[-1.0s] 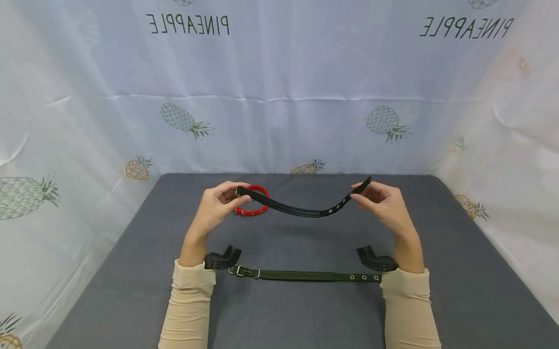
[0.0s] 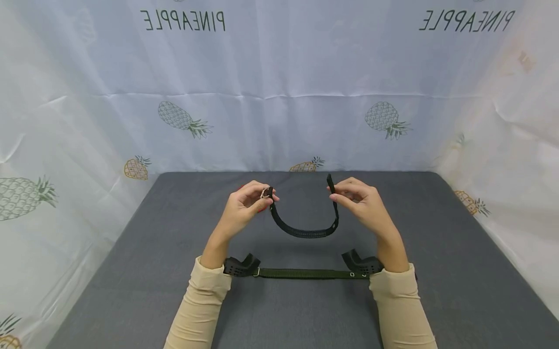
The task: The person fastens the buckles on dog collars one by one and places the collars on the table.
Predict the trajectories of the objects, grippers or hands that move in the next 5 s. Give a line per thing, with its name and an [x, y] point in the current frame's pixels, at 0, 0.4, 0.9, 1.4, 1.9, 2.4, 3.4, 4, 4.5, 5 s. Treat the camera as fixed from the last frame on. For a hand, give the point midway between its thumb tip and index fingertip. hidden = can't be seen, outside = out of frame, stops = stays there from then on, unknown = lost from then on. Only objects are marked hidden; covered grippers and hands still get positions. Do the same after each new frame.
black dog collar: [305, 234] [307, 245] [306, 241] [306, 239] [305, 235] [304, 232] [304, 234] [304, 235] stops
left hand: [273, 198] [278, 201] [289, 211] [294, 217] [292, 218] [292, 218] [295, 221] [296, 221] [297, 224] [300, 226]
right hand: [332, 196] [329, 198] [319, 202] [319, 206] [315, 213] [315, 216] [313, 218] [310, 220] [308, 221] [303, 223]

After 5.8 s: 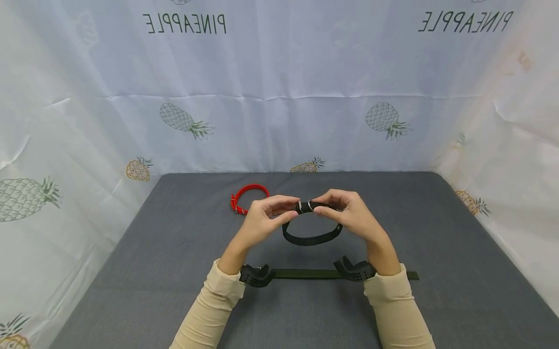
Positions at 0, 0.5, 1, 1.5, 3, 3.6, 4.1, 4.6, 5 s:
left hand: [297, 211] [296, 210] [299, 213] [300, 214] [273, 197] [276, 198] [293, 205] [299, 211] [298, 213]
right hand: [315, 209] [312, 210] [301, 214] [299, 215] [302, 211] [303, 207] [305, 206] [303, 207] [300, 208]

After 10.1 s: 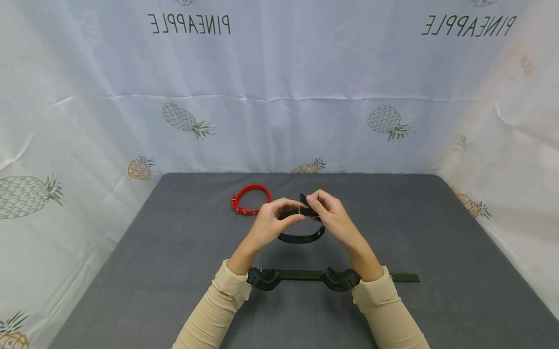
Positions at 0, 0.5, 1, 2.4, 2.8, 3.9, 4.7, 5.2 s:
black dog collar: [300, 239] [299, 235] [297, 234] [300, 237] [297, 236] [294, 230] [298, 220] [300, 210]
left hand: [303, 215] [303, 216] [300, 217] [303, 215] [299, 211] [290, 200] [277, 194] [272, 192]

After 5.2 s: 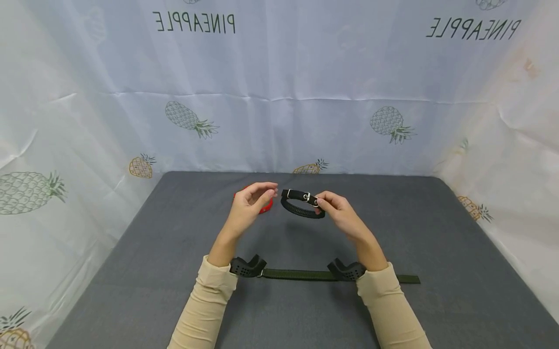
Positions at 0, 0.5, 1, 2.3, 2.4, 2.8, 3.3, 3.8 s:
black dog collar: [303, 210] [297, 201] stops
left hand: [275, 191] [275, 192] [274, 191] [274, 192] [274, 192] [274, 192] [270, 190] [264, 189]
right hand: [315, 204] [307, 209] [300, 208] [293, 213] [293, 213] [293, 213] [296, 212] [314, 218]

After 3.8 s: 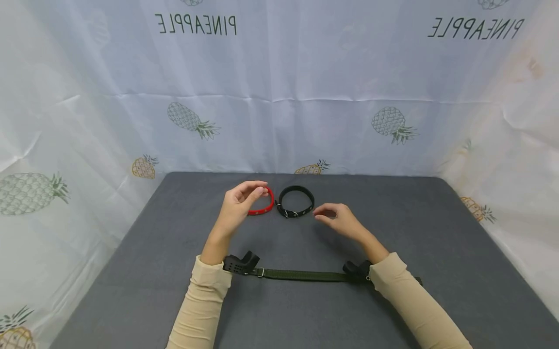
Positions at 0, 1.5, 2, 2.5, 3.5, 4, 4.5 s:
olive green dog collar: [323, 276] [323, 276] [325, 276] [324, 268] [320, 226] [322, 206] [322, 190]
left hand: [264, 189] [252, 268] [248, 275] [246, 269] [238, 223] [239, 199] [240, 192]
right hand: [315, 218] [403, 279] [409, 286] [406, 274] [405, 227] [413, 205] [414, 192]

